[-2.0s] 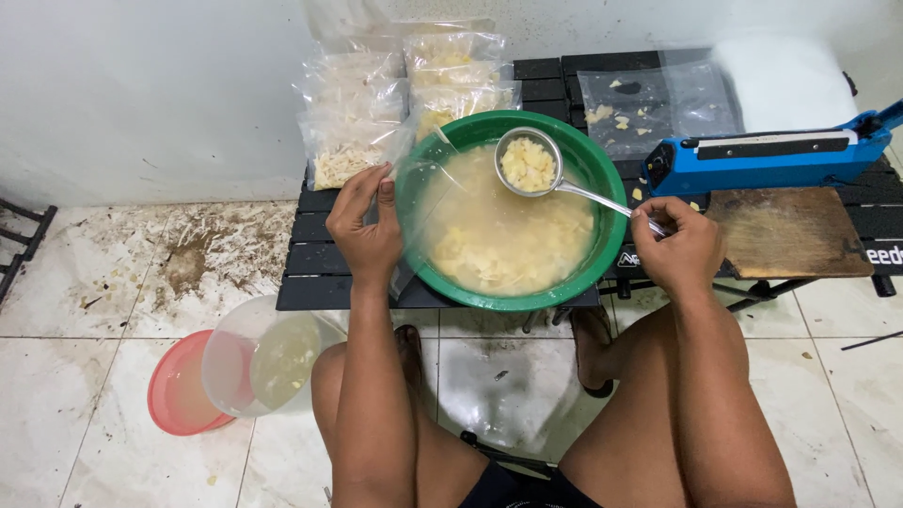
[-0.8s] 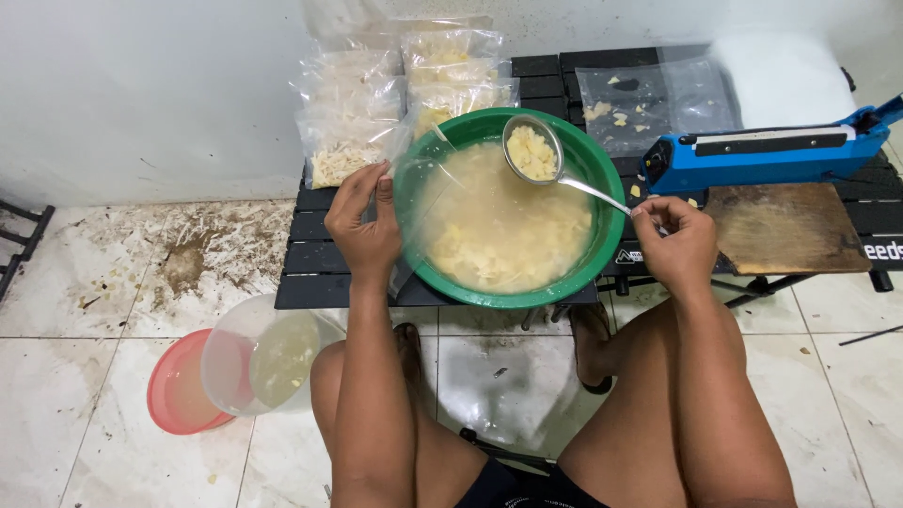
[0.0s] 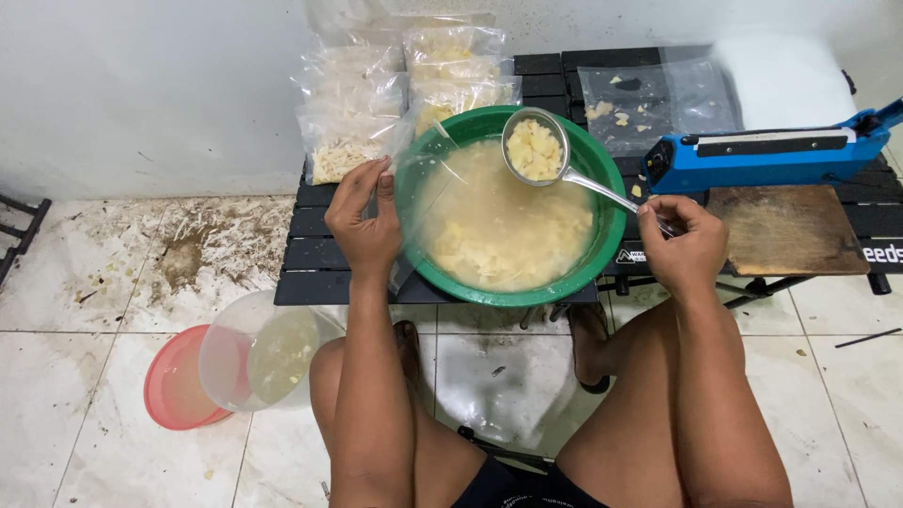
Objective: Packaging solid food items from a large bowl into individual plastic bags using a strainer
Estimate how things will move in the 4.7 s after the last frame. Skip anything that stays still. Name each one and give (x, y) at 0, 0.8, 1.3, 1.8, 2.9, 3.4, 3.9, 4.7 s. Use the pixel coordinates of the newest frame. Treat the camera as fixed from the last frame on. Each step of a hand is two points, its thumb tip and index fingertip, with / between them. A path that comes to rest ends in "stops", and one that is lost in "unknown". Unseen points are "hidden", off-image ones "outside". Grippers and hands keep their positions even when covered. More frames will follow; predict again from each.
metal strainer ladle: (553, 161) (551, 171) (553, 167) (551, 171) (552, 167) (554, 171) (552, 149) (441, 186)
right hand: (647, 211)/(647, 207) (644, 213)/(644, 210) (644, 210)/(643, 209) (645, 212)/(644, 211) (645, 210)/(644, 208) (646, 212)/(645, 208) (658, 197)/(659, 188) (550, 165)/(551, 155)

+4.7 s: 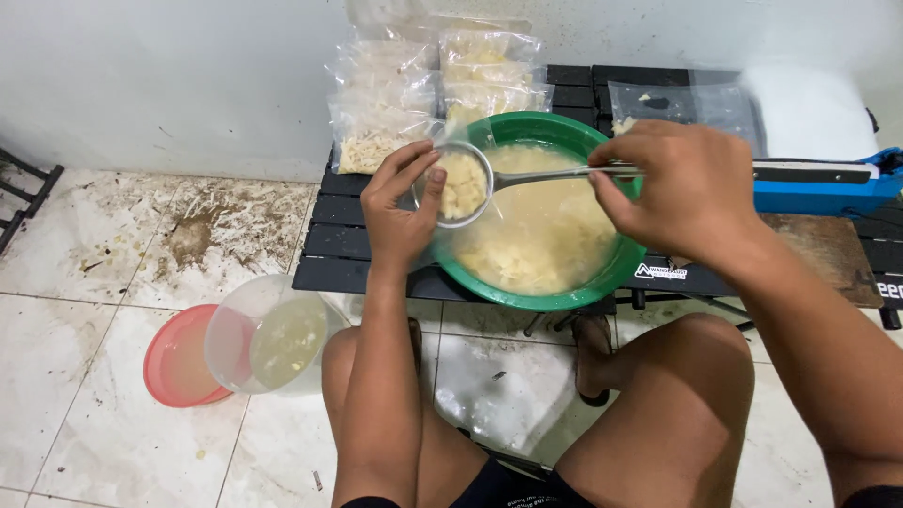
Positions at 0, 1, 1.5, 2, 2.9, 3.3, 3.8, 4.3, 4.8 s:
metal strainer ladle: (483, 182) (439, 192) (435, 215) (437, 205) (464, 192) (588, 144) (575, 152) (553, 180) (532, 233)
clear plastic bag: (449, 195) (417, 209) (417, 217) (413, 210) (407, 210) (421, 199) (424, 206) stops
left hand: (440, 170)/(439, 152) (399, 170)/(429, 157) (427, 232)/(434, 178) (410, 188)/(421, 171) (406, 186)/(405, 168) (434, 210)/(425, 175) (414, 201)/(414, 183) (419, 184)/(411, 168) (415, 186)/(406, 171)
right hand: (595, 170)/(595, 160) (547, 180)/(545, 196) (533, 201)/(535, 213) (534, 209)/(530, 214) (582, 221)/(570, 214) (692, 211)/(688, 200) (669, 212)/(648, 185) (631, 218)/(622, 205) (620, 250)/(611, 240)

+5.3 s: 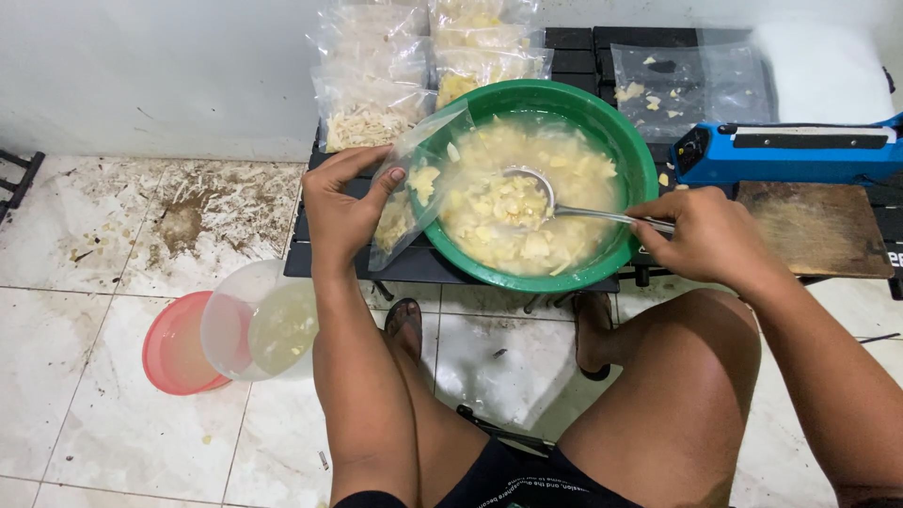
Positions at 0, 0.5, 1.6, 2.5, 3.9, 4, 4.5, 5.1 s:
metal strainer ladle: (542, 205) (556, 197) (549, 188) (570, 162) (580, 161) stops
right hand: (635, 227)/(630, 216) (653, 221)/(646, 211) (643, 220)/(629, 208) (661, 232)/(660, 220) (665, 232)/(658, 222) stops

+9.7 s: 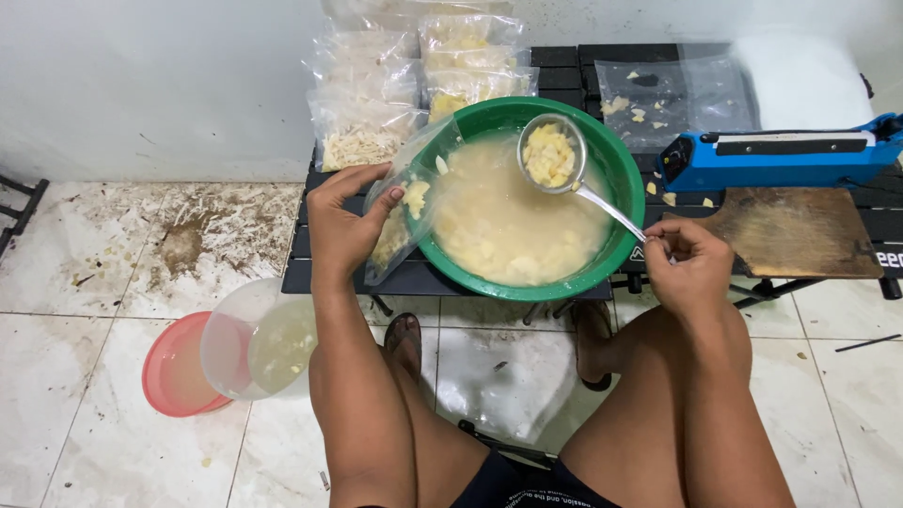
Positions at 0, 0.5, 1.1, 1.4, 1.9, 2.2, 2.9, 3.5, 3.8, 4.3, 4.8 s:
metal strainer ladle: (569, 172) (570, 170) (564, 180) (563, 178) (561, 178) (559, 182) (562, 181) (563, 181) (561, 190) stops

